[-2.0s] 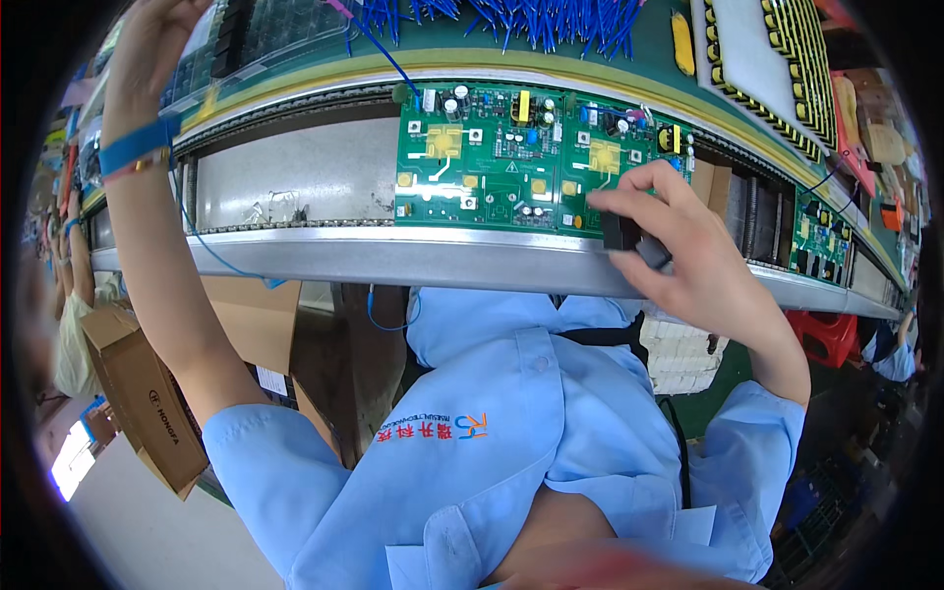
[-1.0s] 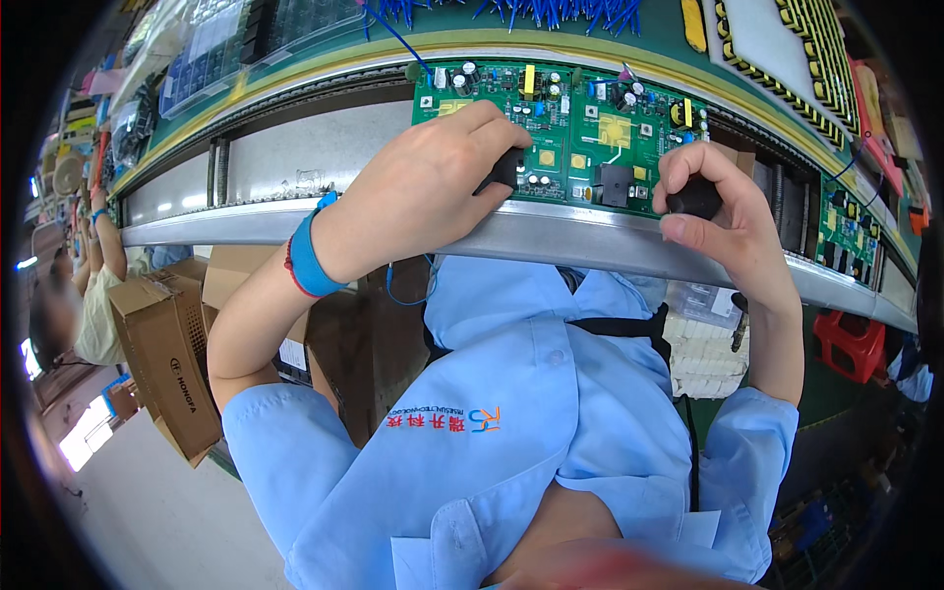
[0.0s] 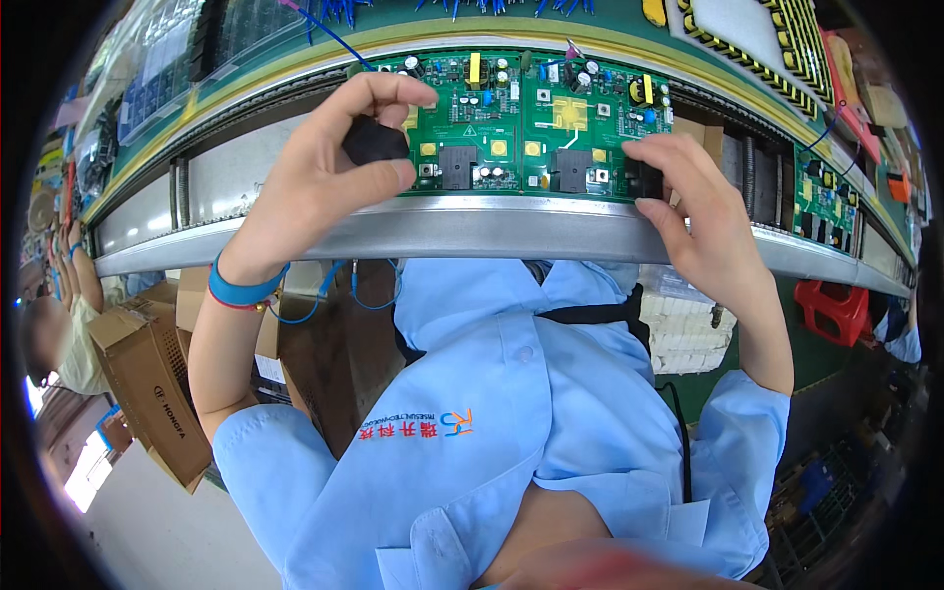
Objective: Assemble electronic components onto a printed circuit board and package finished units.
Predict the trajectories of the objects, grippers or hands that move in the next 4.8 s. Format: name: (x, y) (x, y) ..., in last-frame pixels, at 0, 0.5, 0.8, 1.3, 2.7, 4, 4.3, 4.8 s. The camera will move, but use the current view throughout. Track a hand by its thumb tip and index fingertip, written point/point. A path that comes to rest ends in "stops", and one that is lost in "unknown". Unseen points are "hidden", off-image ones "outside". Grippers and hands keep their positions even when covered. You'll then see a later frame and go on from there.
green circuit board panel: (522, 124) (522, 124) (522, 124) (522, 124) (741, 166) (857, 224) stops
black relay: (375, 143) (352, 132) (381, 154) (388, 173) (662, 177) hidden hidden hidden
left hand: (409, 178)/(426, 99) (370, 152)/(373, 78) (374, 179)/(390, 109) (379, 187)/(407, 141) (586, 136)/(602, 129) (472, 149)/(483, 136) (433, 182)/(359, 206) outside
right hand: (652, 206)/(637, 150) (640, 204)/(625, 147) (667, 199)/(668, 130) (593, 179)/(561, 118) (601, 199)/(606, 192) (819, 213)/(817, 216) (783, 162)/(780, 157) (585, 121)/(579, 113)

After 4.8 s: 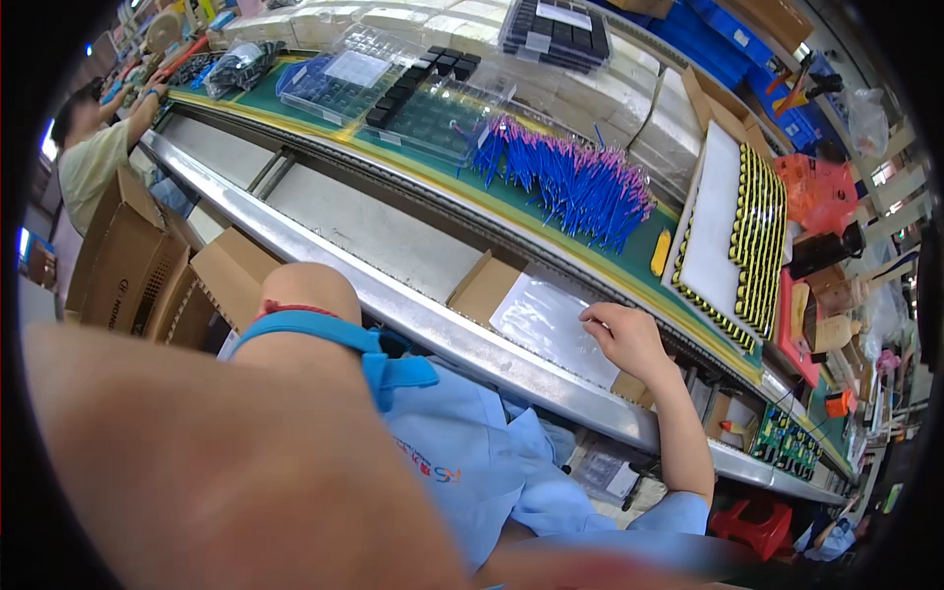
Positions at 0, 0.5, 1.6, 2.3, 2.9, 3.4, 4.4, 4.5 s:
left hand: (179, 587)/(247, 544) outside outside/(484, 507) (535, 82)/(523, 166) (540, 98)/(521, 190) (543, 104)/(523, 195) (628, 109)/(605, 182) (603, 61)/(596, 120)
right hand: (590, 325)/(588, 319) (587, 331)/(586, 326) (605, 332)/(606, 323) (604, 335)/(603, 326) (604, 336)/(603, 326) (604, 335)/(605, 326) (613, 335)/(611, 322) (616, 334)/(614, 321)

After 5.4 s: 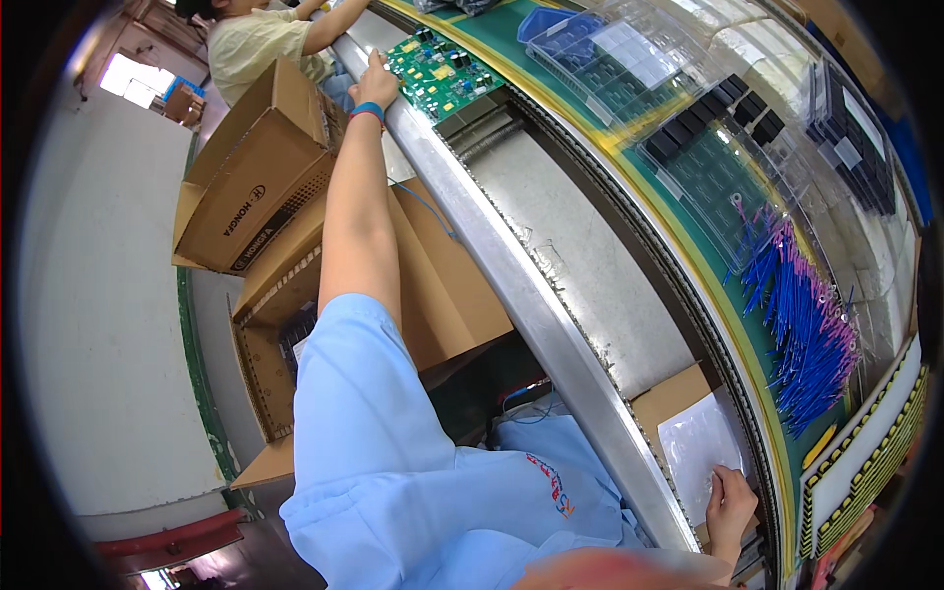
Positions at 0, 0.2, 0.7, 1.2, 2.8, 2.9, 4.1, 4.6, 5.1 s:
green circuit board panel: (440, 74) (441, 77) (452, 107) (596, 263) (702, 451) stops
blue wire with pink terminal: hidden hidden hidden hidden hidden hidden (780, 433) (759, 452) (747, 466)
yellow and black transformer: hidden hidden hidden hidden (821, 500) (812, 498) (761, 494) stops
yellow and black transformer: hidden hidden hidden hidden (808, 513) (800, 513) (773, 509) (781, 509) (782, 510)
left hand: (384, 75)/(372, 51) (383, 72)/(381, 57) (400, 88)/(404, 72) (510, 213)/(521, 186) (805, 303)/(815, 316) (804, 299)/(815, 310) (782, 429)/(793, 424) (778, 441)/(781, 436) (770, 454)/(773, 448)
right hand: (717, 480)/(718, 472) (717, 481)/(717, 475) (734, 492)/(740, 477) (852, 483)/(874, 471) (829, 513)/(830, 488) (820, 512)/(820, 487) (763, 512)/(781, 495) (773, 508)/(787, 495) (773, 509)/(788, 495)

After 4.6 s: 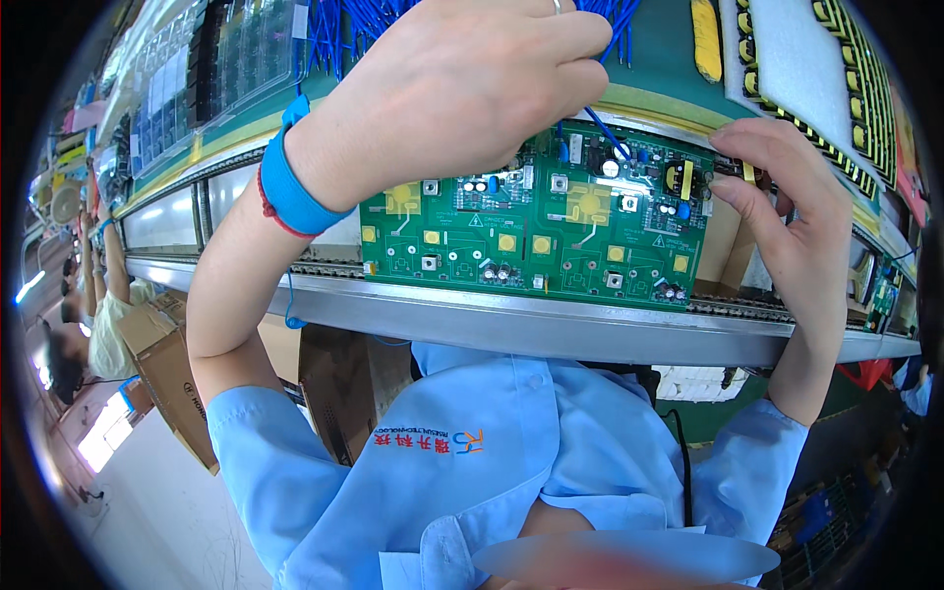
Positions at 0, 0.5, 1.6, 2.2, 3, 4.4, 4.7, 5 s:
blue wire with pink terminal: (606, 133) (610, 166) (615, 95) stops
blue wire with pink terminal: (559, 130) hidden (313, 110) (319, 119) (327, 130) stops
yellow and black transformer: (746, 173) (750, 172) (753, 150) (683, 143) (480, 159) hidden hidden hidden
left hand: (562, 101)/(551, 93) (572, 131)/(557, 121) (328, 112)/(315, 96) (356, 128)/(332, 120) (298, 132)/(275, 50) (223, 37)/(206, 21) outside outside
right hand: (731, 182)/(732, 145) (733, 183)/(732, 144) (742, 167)/(731, 133) (684, 172)/(670, 133) (524, 171)/(473, 143) outside outside unknown

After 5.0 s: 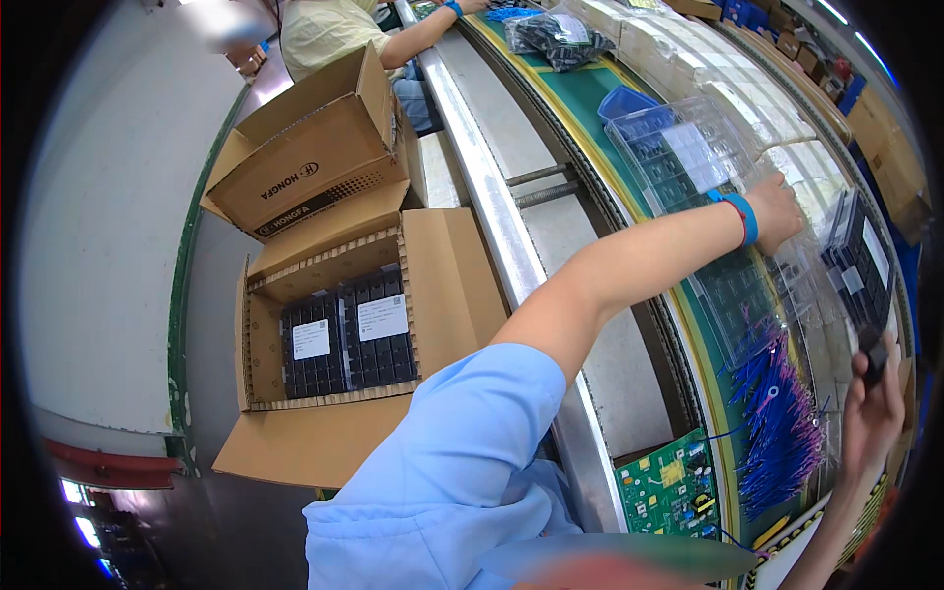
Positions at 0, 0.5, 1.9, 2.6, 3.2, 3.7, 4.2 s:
black relay: (870, 341) (742, 570) (659, 567) stops
black relay: (873, 366) (749, 587) outside outside (663, 589) stops
black relay: hidden hidden hidden (669, 486) (658, 484) (642, 482) (636, 485)
left hand: (770, 245)/(784, 232) (770, 198)/(800, 190) (629, 513)/(665, 520) (644, 506)/(691, 502) (637, 496)/(682, 483) (623, 479)/(662, 484) (613, 484)/(657, 484)
right hand: (886, 364)/(883, 332) (721, 581)/(757, 529) outside outside/(675, 588) outside/(678, 579) (708, 580)/(736, 564) (724, 570)/(738, 558)

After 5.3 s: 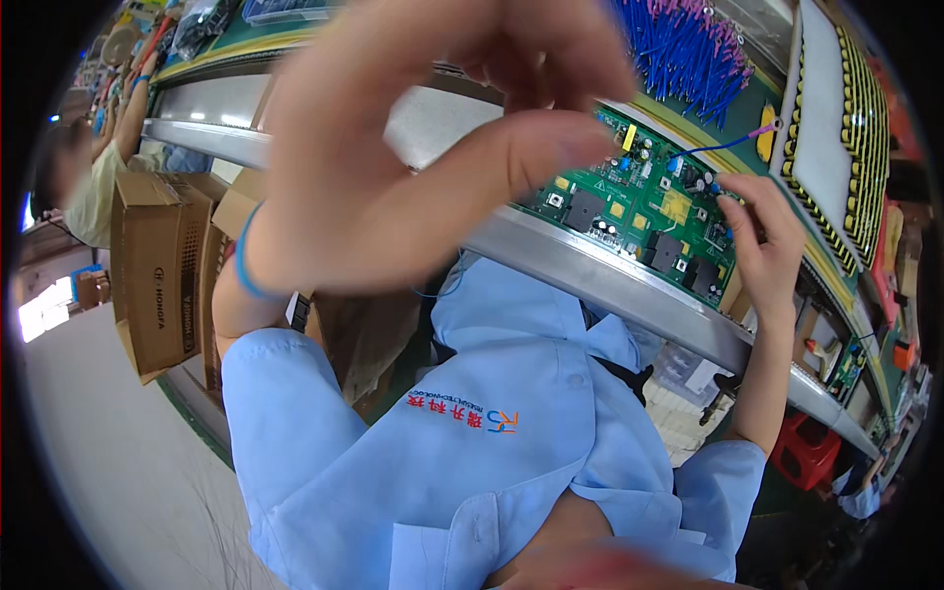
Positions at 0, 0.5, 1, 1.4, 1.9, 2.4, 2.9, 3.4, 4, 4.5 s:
green circuit board panel: (643, 199) (636, 185) (670, 200) (774, 289) (833, 342) hidden hidden hidden hidden hidden
right hand: (730, 205)/(729, 185) (510, 204)/(494, 186) (512, 183)/(518, 177) (676, 247)/(684, 238) (760, 281)/(769, 275) (789, 295)/(795, 285) (821, 309)/(826, 305) (811, 300)/(817, 278) (691, 239)/(684, 213) (687, 237)/(680, 214)

